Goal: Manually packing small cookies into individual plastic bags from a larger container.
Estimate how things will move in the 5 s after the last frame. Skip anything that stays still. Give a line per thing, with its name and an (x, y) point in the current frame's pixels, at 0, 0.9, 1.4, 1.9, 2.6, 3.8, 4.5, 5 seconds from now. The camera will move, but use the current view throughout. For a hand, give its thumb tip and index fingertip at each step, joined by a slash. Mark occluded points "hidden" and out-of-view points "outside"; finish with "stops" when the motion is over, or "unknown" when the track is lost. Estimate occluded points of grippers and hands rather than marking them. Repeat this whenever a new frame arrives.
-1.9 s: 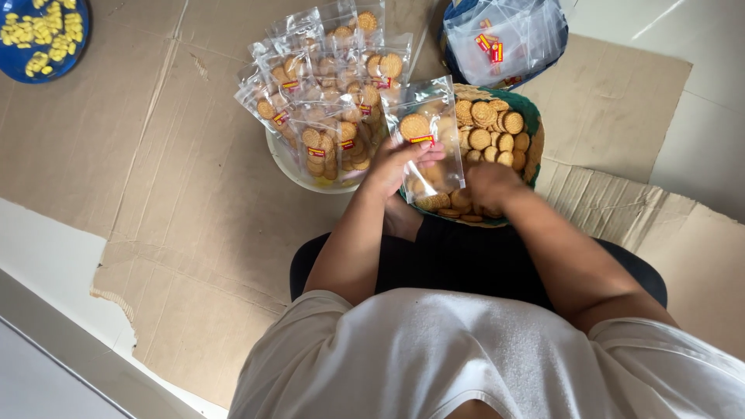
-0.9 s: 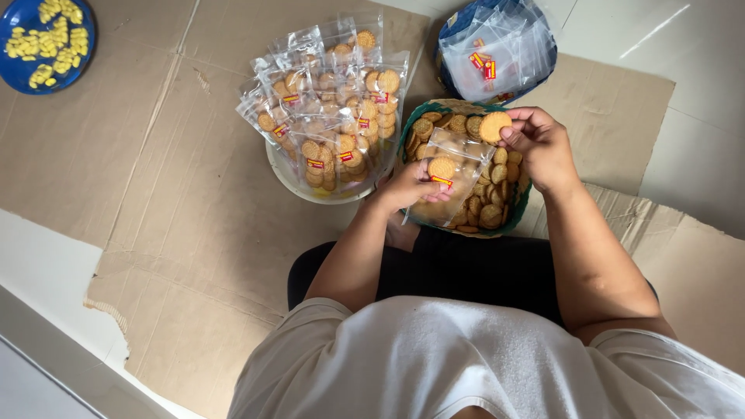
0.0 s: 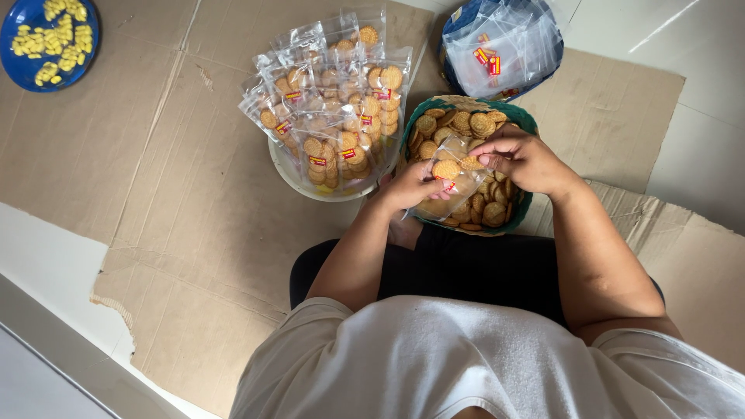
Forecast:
round golden cookie: (475, 161) (467, 177) (463, 181) (459, 172) (460, 175) (446, 175) (452, 189) (455, 195)
round golden cookie: hidden hidden hidden hidden hidden hidden (524, 126) (491, 138)
left hand: (451, 183)/(450, 176) (456, 184)/(457, 171) (458, 187)/(458, 169) (450, 175)/(451, 152) (456, 178)/(454, 152) (438, 180)/(437, 157) (446, 198)/(453, 169) (449, 201)/(460, 173)
right hand: (478, 159)/(472, 153) (469, 176)/(472, 168) (476, 175)/(465, 168) (470, 171)/(467, 162) (471, 158)/(461, 154) (474, 194)/(473, 197) (534, 129)/(534, 111) (499, 143)/(508, 126)

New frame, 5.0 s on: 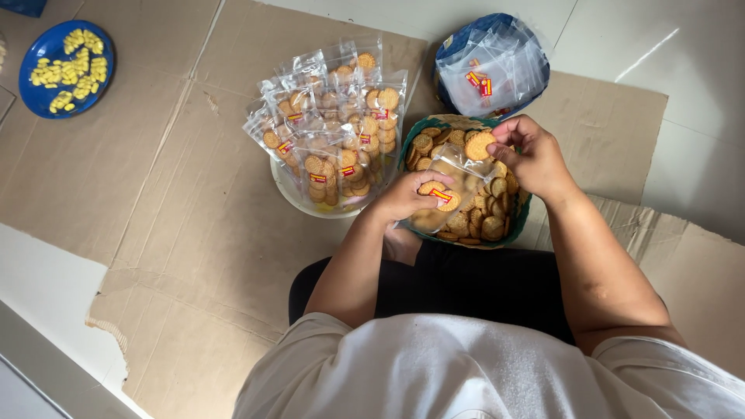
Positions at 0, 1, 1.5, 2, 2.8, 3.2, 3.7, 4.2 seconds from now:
clear zip bag with red label: (446, 191) (439, 182) (433, 177) (436, 184) (443, 195) (450, 201) (447, 199) (433, 176)
round golden cookie: (448, 200) (445, 192) (440, 186) (445, 190) (448, 202) (455, 210) (459, 207) (440, 185)
round golden cookie: (480, 145) (484, 161) (463, 172) (478, 146) (458, 176) (454, 186) (449, 182) (426, 160)
left hand: (443, 205)/(453, 179) (440, 198)/(449, 172) (438, 190)/(440, 163) (441, 195)/(448, 166) (442, 205)/(448, 181) (448, 208)/(450, 190) (455, 206)/(455, 186) (433, 184)/(429, 165)
right hand: (488, 151)/(495, 134) (479, 167)/(481, 158) (455, 177)/(461, 170) (472, 150)/(475, 142) (468, 173)/(468, 170) (468, 191)/(466, 183) (457, 176)/(456, 166) (480, 200)/(488, 168)

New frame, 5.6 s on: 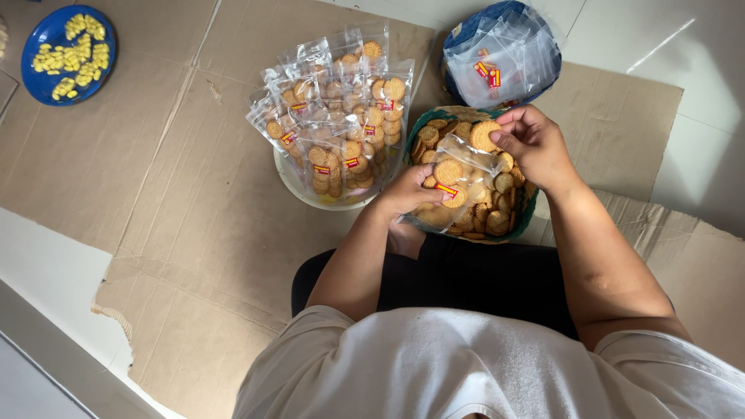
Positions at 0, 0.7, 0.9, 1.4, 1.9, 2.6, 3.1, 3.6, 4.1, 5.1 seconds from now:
clear zip bag with red label: (453, 186) (450, 187) (448, 183) (449, 188) (450, 186) (454, 190) (451, 187) (446, 184) (449, 166) (455, 172)
round golden cookie: (487, 135) (471, 174) (464, 170) (466, 184) (464, 178) (465, 189) (462, 183) (459, 179) (460, 172) (459, 178)
left hand: (451, 198)/(451, 178) (454, 198)/(455, 182) (452, 193)/(451, 178) (452, 202)/(454, 177) (455, 194)/(457, 170) (458, 197)/(461, 169) (455, 194)/(456, 167) (454, 188)/(455, 161) (453, 198)/(451, 157) (461, 196)/(458, 171)
right hand: (490, 137)/(498, 121) (475, 166)/(476, 172) (472, 165)/(473, 160) (467, 178)/(470, 178) (464, 173)/(463, 163) (469, 176)/(469, 172) (463, 173)/(458, 164) (465, 174)/(458, 164) (469, 153)/(462, 152) (464, 169)/(463, 164)

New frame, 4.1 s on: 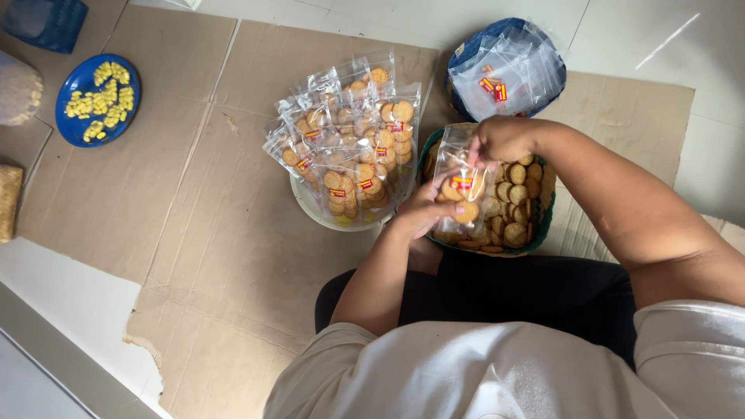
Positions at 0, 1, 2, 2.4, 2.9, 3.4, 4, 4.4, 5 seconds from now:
clear zip bag with red label: (460, 180) (467, 186) (473, 191) (470, 189) (473, 201) (461, 189) (419, 162) (424, 165) (453, 186)
round golden cookie: (466, 212) (475, 215) (482, 227) (478, 224) (486, 230) (471, 224) hidden hidden hidden
round golden cookie: (471, 186) (470, 192) (482, 203) (477, 203) (482, 209) (471, 205) hidden hidden hidden
left hand: (466, 212)/(461, 172) (474, 209)/(470, 185) (480, 227)/(475, 202) (470, 222)/(468, 190) (479, 214)/(476, 194) (466, 212)/(465, 188) (428, 187)/(421, 169) (432, 192)/(426, 168) (448, 214)/(454, 180)
right hand: (479, 167)/(472, 167) (475, 182)/(473, 178) (475, 191)/(483, 179) (477, 185)/(476, 183) (481, 193)/(476, 189) (478, 144)/(472, 143) (462, 208)/(468, 193) (482, 204)/(484, 208) (532, 133)/(531, 123)

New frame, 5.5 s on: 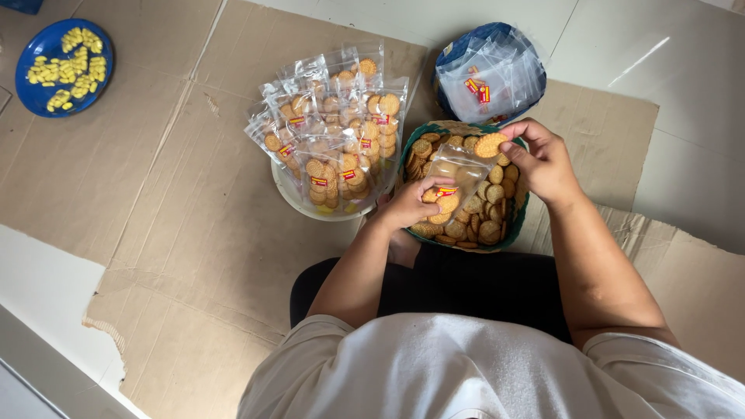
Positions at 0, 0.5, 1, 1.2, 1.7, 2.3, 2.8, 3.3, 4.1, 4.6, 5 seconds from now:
clear zip bag with red label: (449, 187) (439, 178) (446, 186) (450, 191) (451, 193) (457, 204) (457, 204) (457, 208) (425, 170) (436, 177) (450, 191)
round golden cookie: (491, 144) (466, 165) (476, 154) (492, 143) (485, 154) (465, 193) (456, 203) (455, 204) (417, 171) (427, 179) (441, 191)
left hand: (441, 210)/(456, 178) (441, 203)/(448, 170) (441, 208)/(453, 175) (442, 212)/(458, 180) (439, 213)/(458, 182) (454, 226)/(462, 201) (455, 228)/(459, 202) (458, 227)/(459, 199) (433, 185)/(428, 158) (441, 197)/(439, 169) (448, 215)/(450, 187)
right hand: (499, 146)/(499, 134) (468, 166)/(473, 158) (478, 157)/(485, 153) (498, 142)/(504, 138) (484, 156)/(495, 149) (477, 201)/(475, 184) (470, 193)/(471, 184) (467, 198)/(466, 190) (484, 196)/(495, 167) (499, 169)/(503, 174) (499, 132)/(511, 123)

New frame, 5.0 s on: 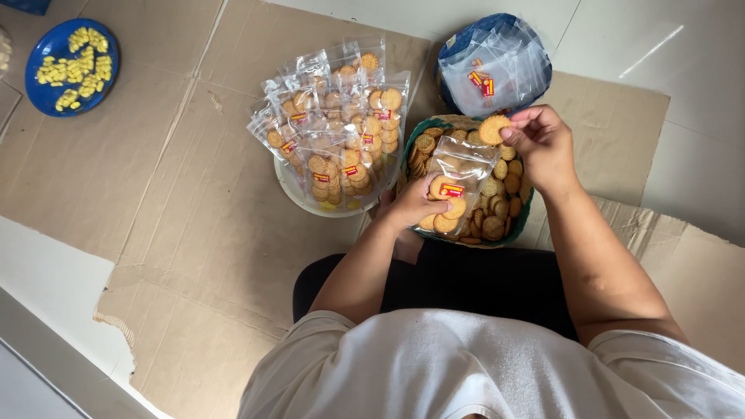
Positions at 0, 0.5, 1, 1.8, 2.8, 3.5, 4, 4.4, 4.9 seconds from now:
clear zip bag with red label: (453, 187) (458, 190) (455, 193) (451, 198) (454, 205) (451, 203) (434, 179) (431, 175) (445, 189)
round golden cookie: (495, 129) (493, 136) (495, 139) (474, 174) (462, 208) (459, 204) (441, 183) (441, 178) (452, 196)
left hand: (451, 212)/(453, 183) (453, 215)/(455, 184) (449, 217)/(456, 184) (449, 215)/(462, 186) (451, 225)/(460, 193) (452, 212)/(454, 182) (438, 190)/(435, 166) (433, 188)/(434, 161) (444, 203)/(451, 177)
right hand: (503, 128)/(515, 118) (499, 134)/(506, 123) (499, 135)/(504, 124) (483, 182)/(477, 165) (466, 206)/(467, 198) (466, 195)/(470, 189) (487, 147)/(486, 142) (486, 185)/(486, 174) (501, 132)/(509, 120)

